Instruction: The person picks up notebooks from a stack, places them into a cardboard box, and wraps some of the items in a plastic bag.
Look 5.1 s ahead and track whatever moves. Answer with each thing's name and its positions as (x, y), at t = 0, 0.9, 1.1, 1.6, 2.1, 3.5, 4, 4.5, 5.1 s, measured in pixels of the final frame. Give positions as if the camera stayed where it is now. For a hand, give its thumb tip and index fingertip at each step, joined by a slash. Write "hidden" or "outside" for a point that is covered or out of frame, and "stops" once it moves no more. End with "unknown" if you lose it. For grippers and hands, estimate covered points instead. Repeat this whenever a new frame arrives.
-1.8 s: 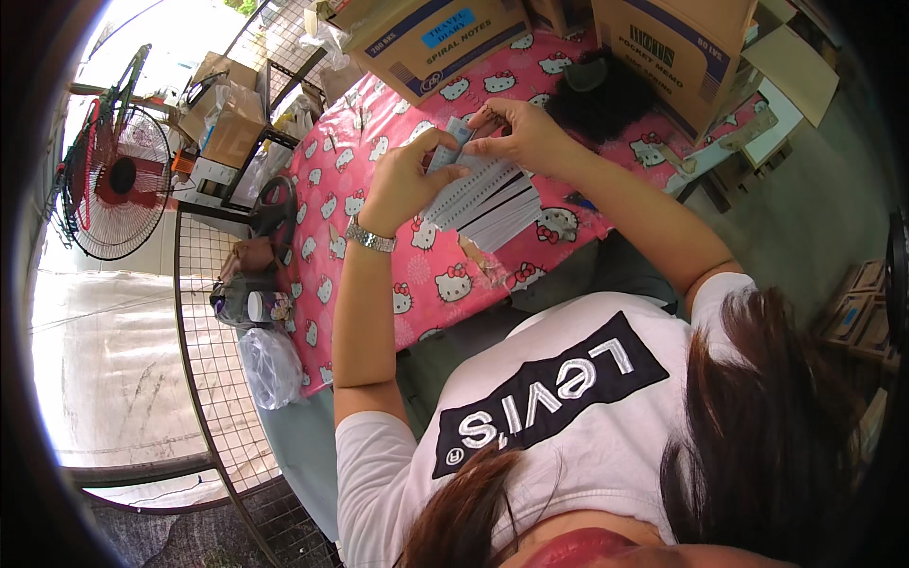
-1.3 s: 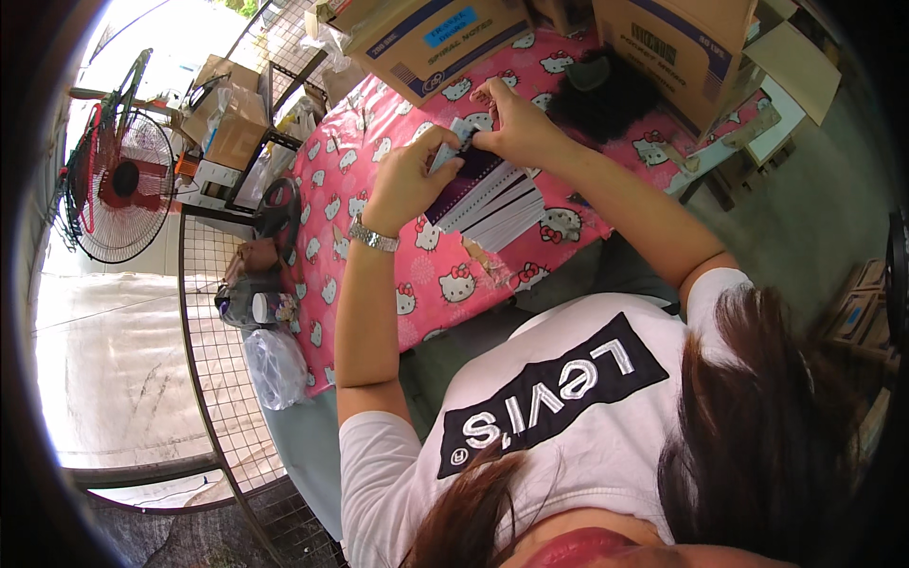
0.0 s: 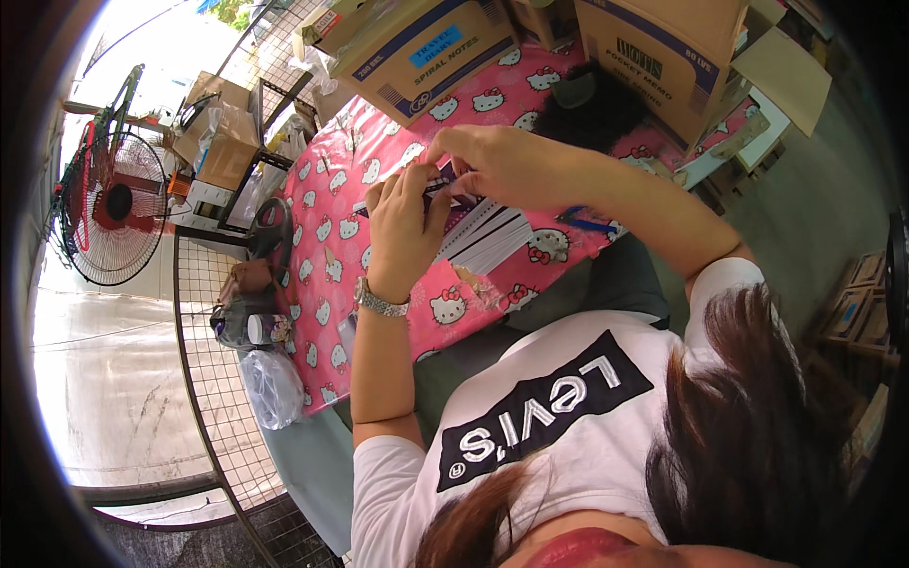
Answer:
purple spiral notebook: (412, 192) (449, 181) (445, 185) (439, 195) (440, 175) (398, 279) (413, 306) stops
purple unbound notebook: (457, 216) (457, 216) (457, 216) (457, 216) (457, 216) (457, 216) (451, 187) (454, 178) (448, 177)
dark green pad: (574, 89) (451, 146) (440, 153) (407, 140) (604, 80) stops
blue-handled pliers: (587, 222) (587, 222) (587, 222) (587, 222) (587, 222) (566, 210) (565, 229) stops
black spiral coil: hidden hidden hidden hidden hidden hidden hidden (542, 124) (497, 165)
left hand: (444, 189)/(434, 172) (464, 183)/(431, 170) (460, 186)/(425, 171) (418, 195)/(401, 186) (402, 184)/(403, 175) (383, 294)/(377, 294) (476, 211)/(463, 188) (469, 206)/(466, 188) (453, 196)/(447, 181)
right hand: (450, 164)/(441, 150) (476, 125)/(445, 136) (466, 134)/(441, 140) (431, 138)/(420, 150) (586, 146)/(582, 113) (546, 190)/(546, 173) (555, 153)/(556, 147) (549, 120)/(542, 116) (505, 179)/(493, 171)

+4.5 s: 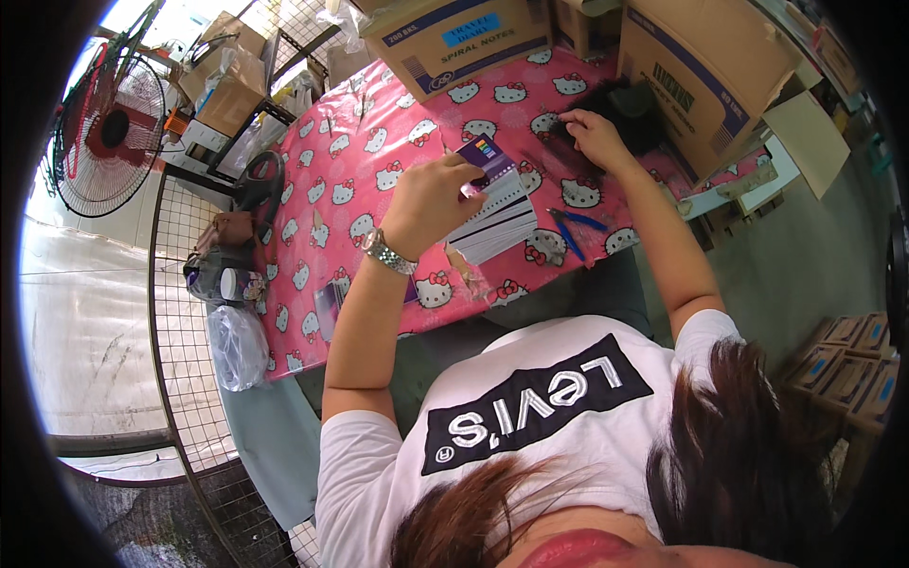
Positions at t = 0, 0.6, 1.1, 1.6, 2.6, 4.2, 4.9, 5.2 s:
purple unbound notebook: (476, 163) (469, 166) (471, 173) (473, 176) (463, 156) (418, 165) (419, 146) (400, 154)
black spiral coil: (560, 128) (514, 159) (506, 155) (505, 158) (515, 145) (502, 97) (539, 121) (525, 124)
left hand: (480, 194)/(480, 176) (465, 182)/(461, 166) (471, 185)/(465, 166) (481, 193)/(465, 163) (470, 176)/(462, 156) (397, 170)/(400, 152) (403, 175)/(403, 162) (422, 170)/(414, 155)
right hand: (567, 126)/(561, 120) (519, 174)/(507, 165) (512, 175)/(502, 161) (517, 181)/(509, 161) (502, 156)/(495, 142) (477, 119)/(466, 95) (523, 109)/(539, 108) (503, 119)/(505, 92)

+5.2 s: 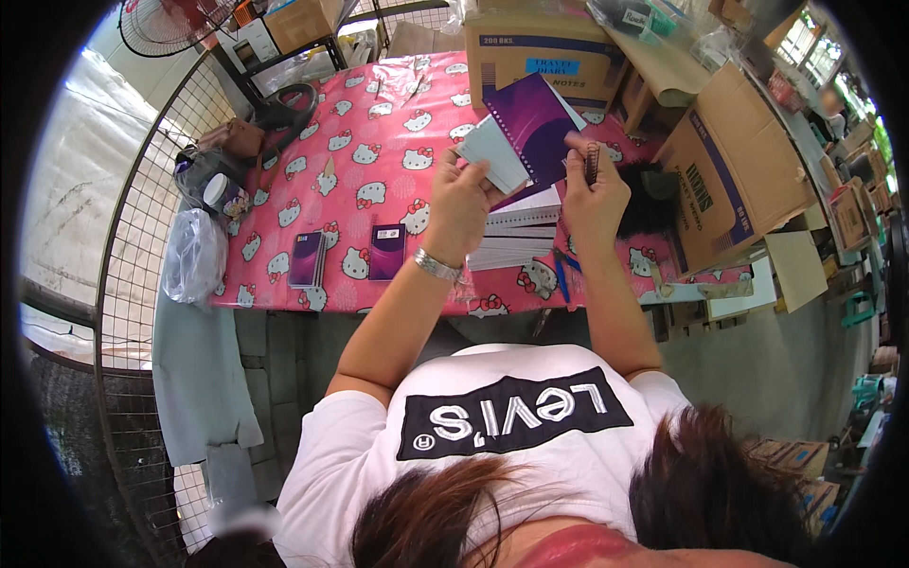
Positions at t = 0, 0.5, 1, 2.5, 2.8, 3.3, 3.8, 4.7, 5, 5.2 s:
purple spiral notebook: (386, 251) (386, 251) (386, 251) (386, 251) (386, 251) (386, 251) (331, 246) (363, 243) (382, 241) (382, 241)
purple unbound notebook: (525, 132) (521, 127) (505, 159) (517, 157) (503, 151) (552, 144) (574, 146) (581, 145) (589, 139) (606, 149)
purple unbound notebook with barcode: (520, 203) (520, 203) (520, 203) (520, 203) (520, 203) (520, 203) (520, 203) (520, 203) (517, 181) (521, 176)
black spiral coil: (591, 165) (532, 191) (573, 157) (569, 206) (577, 145) (622, 153) (641, 161) (647, 164) (655, 164) (664, 174)
left hand: (485, 160)/(482, 145) (498, 170)/(483, 140) (462, 170)/(454, 136) (466, 190)/(482, 172) (462, 170)/(458, 163) (388, 216)/(373, 207) (346, 243)/(356, 238) (409, 209)/(400, 192) (517, 213)/(519, 185) (516, 200)/(513, 178)
right hand: (577, 152)/(588, 132) (512, 198)/(524, 156) (545, 165)/(560, 124) (553, 164)/(547, 155) (547, 134)/(558, 106) (593, 143)/(599, 132) (613, 148)/(620, 143) (622, 151)/(627, 143) (632, 150)/(636, 143) (637, 157)/(642, 155)

